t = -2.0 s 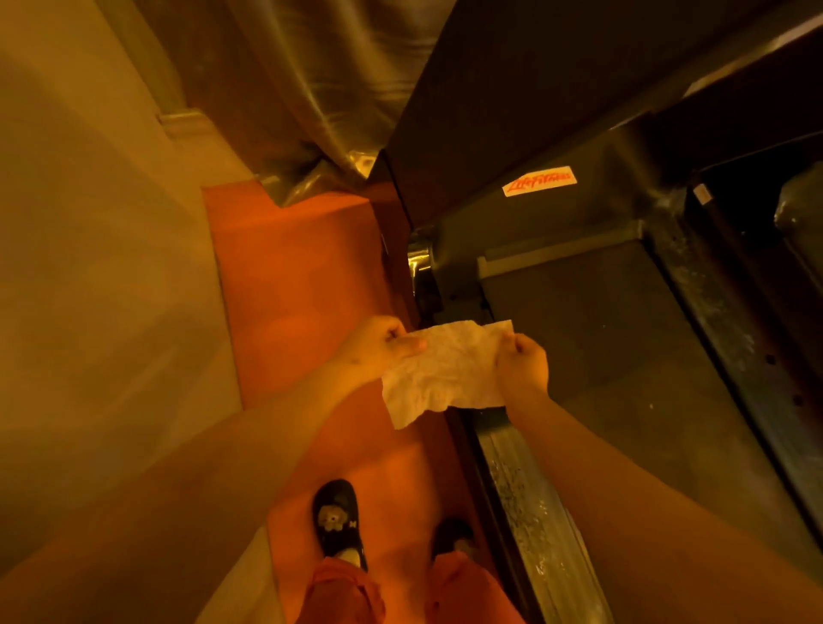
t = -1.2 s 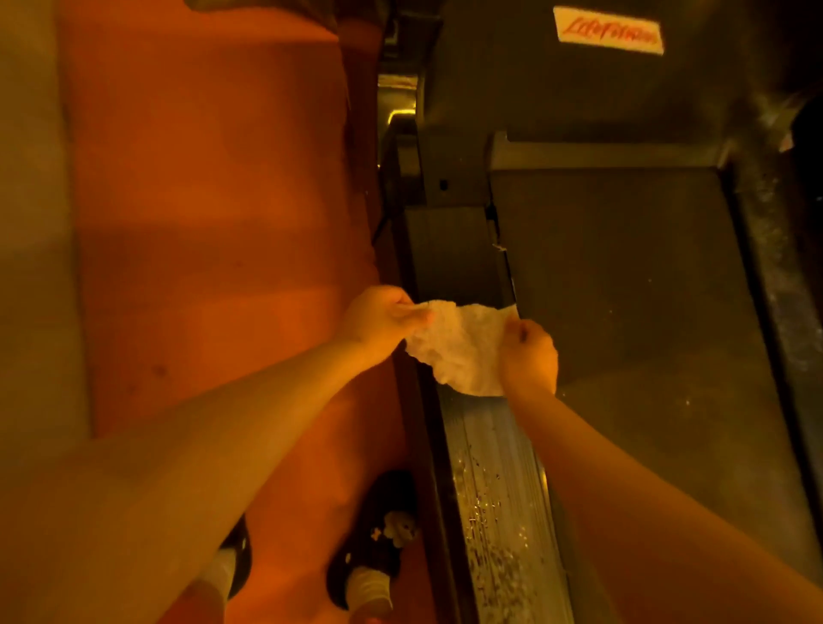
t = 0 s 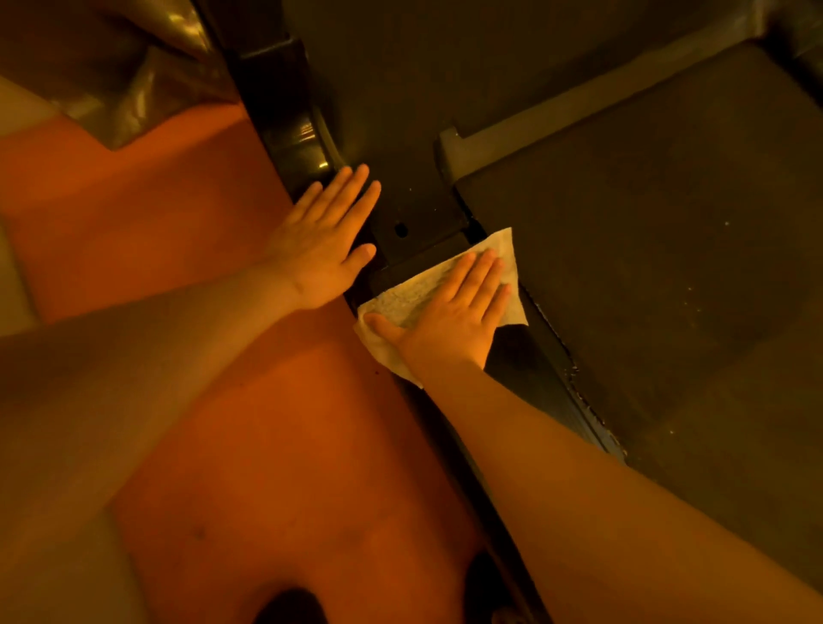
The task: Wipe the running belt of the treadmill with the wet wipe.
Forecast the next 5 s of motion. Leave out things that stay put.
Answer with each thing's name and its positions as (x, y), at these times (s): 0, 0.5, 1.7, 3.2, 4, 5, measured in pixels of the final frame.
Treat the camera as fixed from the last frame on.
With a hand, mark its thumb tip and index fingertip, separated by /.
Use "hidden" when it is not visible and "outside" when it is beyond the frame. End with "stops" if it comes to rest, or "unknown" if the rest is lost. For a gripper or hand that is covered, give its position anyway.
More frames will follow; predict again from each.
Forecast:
white wet wipe: (442, 304) (419, 289) (429, 274) (463, 323) (536, 435) (530, 428)
left hand: (368, 242)/(372, 177) (372, 246)/(369, 185) (372, 246)/(369, 187) (373, 245)/(369, 187) (448, 337)/(451, 277) (452, 335)/(451, 276)
right hand: (368, 308)/(480, 250) (371, 307)/(429, 257) (350, 285)/(457, 228) (374, 334)/(494, 265) (432, 455)/(562, 386) (432, 452)/(557, 375)

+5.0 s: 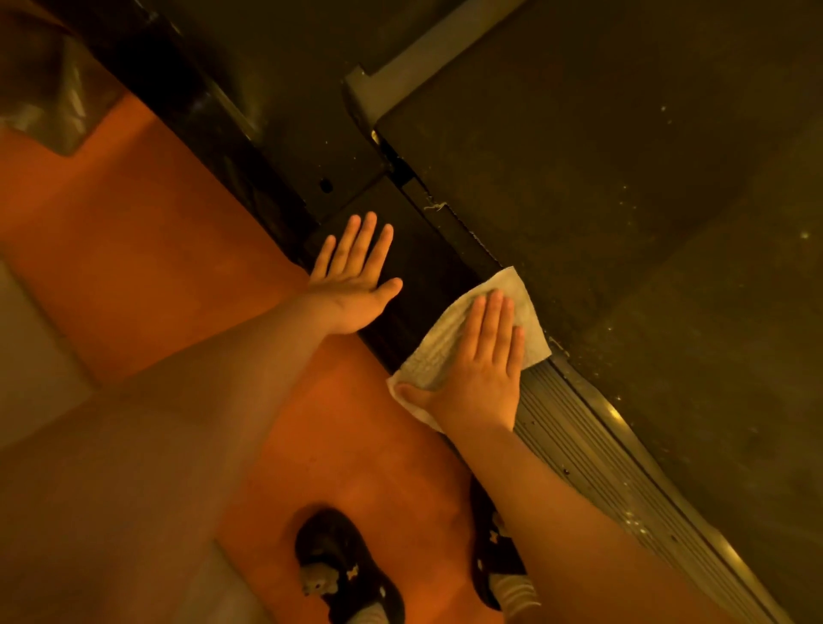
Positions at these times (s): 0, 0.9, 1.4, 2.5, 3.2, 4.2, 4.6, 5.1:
white wet wipe: (471, 347) (494, 373) (513, 386) (501, 393) (577, 464) (519, 393) (589, 478) (642, 549)
left hand: (393, 276)/(384, 221) (440, 315)/(398, 227) (458, 351)/(454, 287) (460, 345)/(454, 285) (465, 354)/(457, 287) (481, 354)/(518, 319) (556, 420)/(606, 404) (574, 421)/(611, 404)
right hand: (389, 382)/(490, 296) (418, 406)/(513, 331) (427, 410)/(533, 343) (455, 394)/(506, 350) (538, 454)/(584, 417) (484, 369)/(544, 355) (573, 442)/(631, 452) (625, 511)/(679, 544)

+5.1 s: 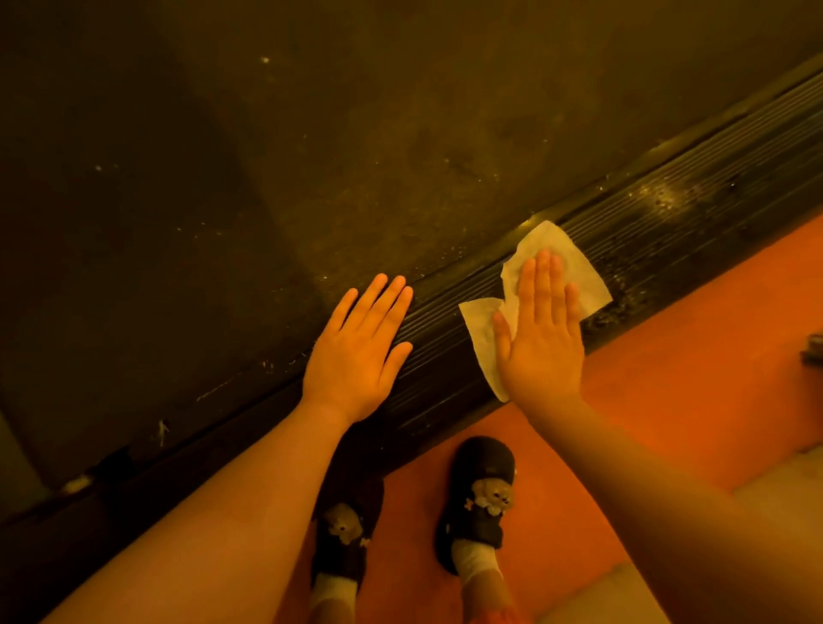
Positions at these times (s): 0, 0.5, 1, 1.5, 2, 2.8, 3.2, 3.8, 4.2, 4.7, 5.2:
white wet wipe: (534, 300) (521, 320) (516, 342) (522, 298) (548, 309) (499, 364) (522, 350) (471, 298) (572, 275) (576, 283) (573, 261)
left hand: (407, 337)/(402, 289) (407, 336)/(403, 288) (407, 334)/(405, 289) (407, 335)/(405, 291) (408, 335)/(404, 291) (409, 337)/(401, 293) (409, 338)/(401, 295) (411, 338)/(402, 296) (410, 337)/(403, 294) (412, 338)/(402, 293) (505, 234)/(476, 188)
right hand: (498, 306)/(536, 261) (484, 324)/(522, 281) (478, 341)/(522, 300) (486, 298)/(523, 255) (515, 311)/(556, 270) (494, 338)/(549, 350) (512, 321)/(570, 331) (427, 310)/(471, 262) (530, 268)/(581, 236) (541, 274)/(592, 243) (537, 261)/(570, 218)

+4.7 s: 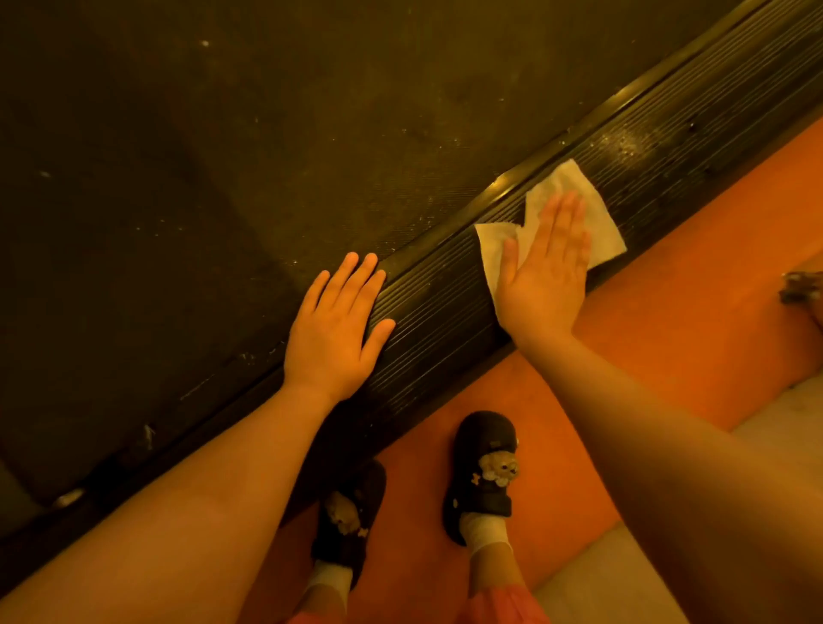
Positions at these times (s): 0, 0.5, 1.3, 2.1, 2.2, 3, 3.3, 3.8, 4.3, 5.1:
white wet wipe: (548, 239) (543, 218) (641, 133) (577, 171) (576, 169) (629, 168) (713, 153) (540, 286) (589, 245) (739, 121)
left hand: (390, 312)/(377, 270) (472, 198)/(439, 155) (479, 194)/(441, 164) (482, 191)/(441, 162) (484, 190)/(442, 161) (485, 190)/(442, 159) (482, 191)/(441, 162) (482, 193)/(442, 162) (490, 190)/(445, 159) (619, 90)/(588, 47)
right hand: (511, 234)/(559, 197) (507, 222)/(536, 176) (606, 135)/(641, 97) (546, 183)/(576, 147) (549, 182)/(567, 146) (590, 183)/(621, 138) (681, 140)/(741, 121) (537, 266)/(587, 277) (571, 226)/(634, 232) (719, 95)/(804, 102)

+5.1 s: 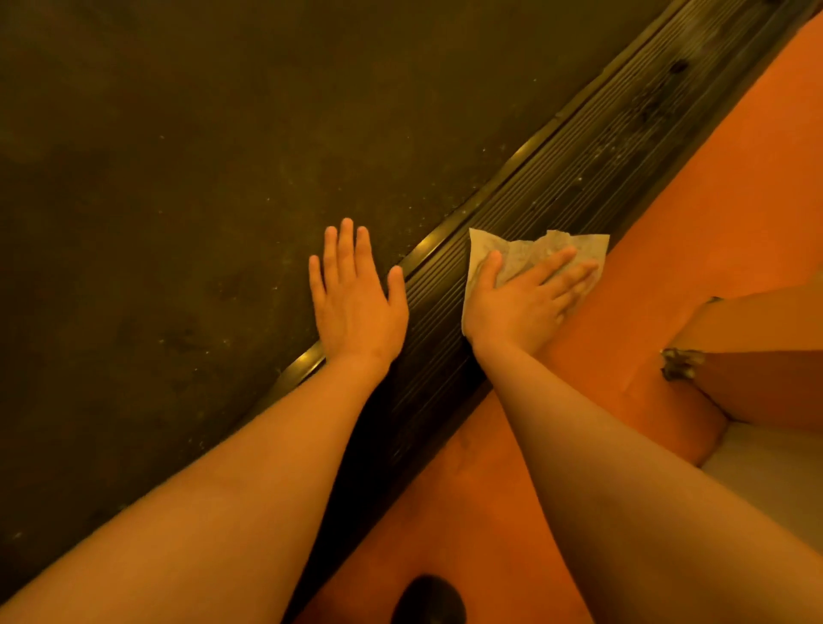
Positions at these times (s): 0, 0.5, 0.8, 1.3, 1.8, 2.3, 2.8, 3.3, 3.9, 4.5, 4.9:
white wet wipe: (527, 273) (572, 190) (475, 249) (476, 224) (452, 248) (554, 157) (618, 91) (578, 144) (652, 119) (682, 86) (631, 71)
left hand: (394, 265)/(357, 224) (393, 261)/(358, 232) (393, 261)/(356, 237) (391, 265)/(354, 241) (398, 261)/(356, 240) (447, 220)/(404, 195) (514, 149)/(474, 138) (510, 159)/(471, 148) stops
right hand: (500, 252)/(579, 251) (534, 185)/(593, 160) (433, 266)/(463, 214) (436, 234)/(480, 193) (416, 268)/(440, 213) (526, 163)/(528, 130) (596, 90)/(608, 50) (552, 161)/(566, 120) (627, 119)/(662, 93) (658, 84)/(701, 57) (606, 74)/(638, 37)

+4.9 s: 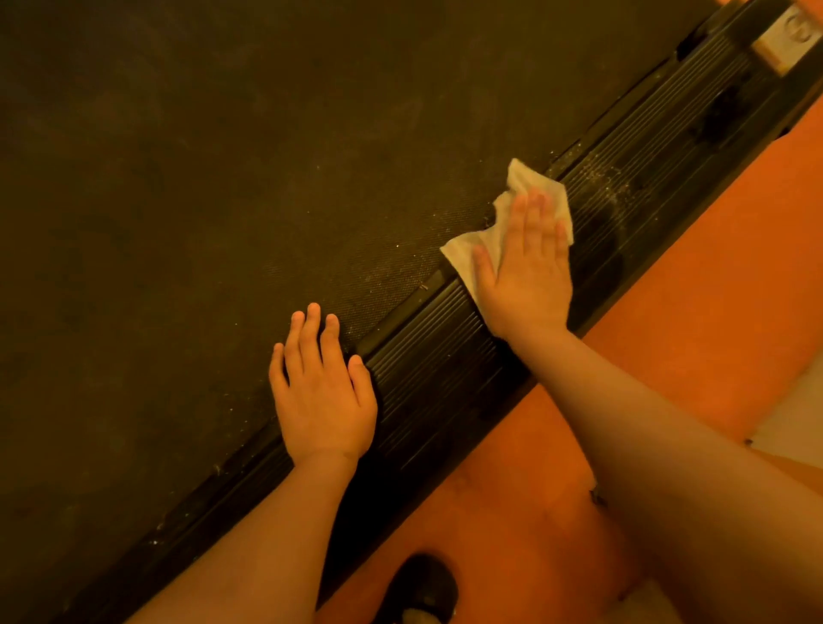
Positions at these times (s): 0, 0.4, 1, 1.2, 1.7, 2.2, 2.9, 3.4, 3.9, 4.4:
white wet wipe: (513, 238) (515, 303) (586, 272) (545, 324) (407, 473) (476, 378) (594, 258) (660, 190) (676, 147) (677, 134)
left hand: (351, 356)/(325, 320) (351, 357)/(322, 322) (350, 357)/(322, 322) (350, 357)/(323, 322) (351, 354)/(325, 316) (351, 352)/(325, 315) (479, 246)/(448, 209) (486, 220)/(456, 182) (488, 219)/(452, 185) (485, 221)/(449, 188)
right hand: (481, 243)/(526, 196) (484, 300)/(544, 272) (574, 258)/(645, 265) (525, 309)/(597, 311) (380, 457)/(453, 440) (442, 356)/(533, 360) (566, 241)/(638, 248) (631, 175)/(693, 171) (651, 135)/(704, 125) (649, 132)/(704, 119)

